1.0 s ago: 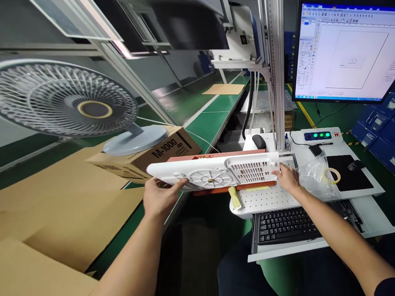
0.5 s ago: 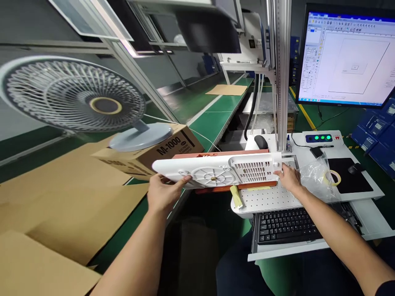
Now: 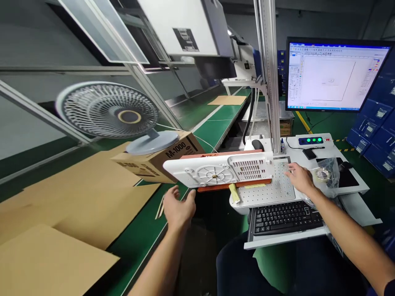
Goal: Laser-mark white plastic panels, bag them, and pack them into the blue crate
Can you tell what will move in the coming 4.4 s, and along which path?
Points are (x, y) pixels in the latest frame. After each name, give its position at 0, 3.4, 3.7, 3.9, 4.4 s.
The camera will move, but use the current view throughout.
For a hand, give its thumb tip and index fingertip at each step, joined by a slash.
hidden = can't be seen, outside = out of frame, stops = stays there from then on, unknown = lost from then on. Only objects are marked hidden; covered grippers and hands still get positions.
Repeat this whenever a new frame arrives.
clear plastic bag: (325, 176) (327, 209) (316, 211) (308, 213) (296, 212)
right hand: (286, 172)/(288, 165) (331, 203)/(332, 198) unknown

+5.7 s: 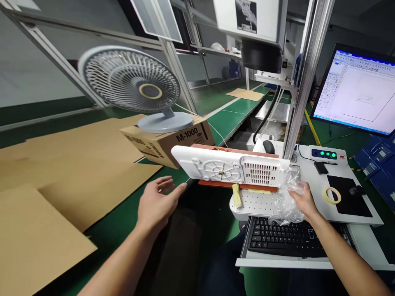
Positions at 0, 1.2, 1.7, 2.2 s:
white plastic panel: (228, 167) (228, 167) (229, 168) (222, 179)
clear plastic bag: (288, 198) (275, 193) (276, 196) (277, 211)
right hand: (289, 189)/(298, 183) (278, 181)/(281, 178) (277, 181)/(280, 179) (283, 191)/(284, 189)

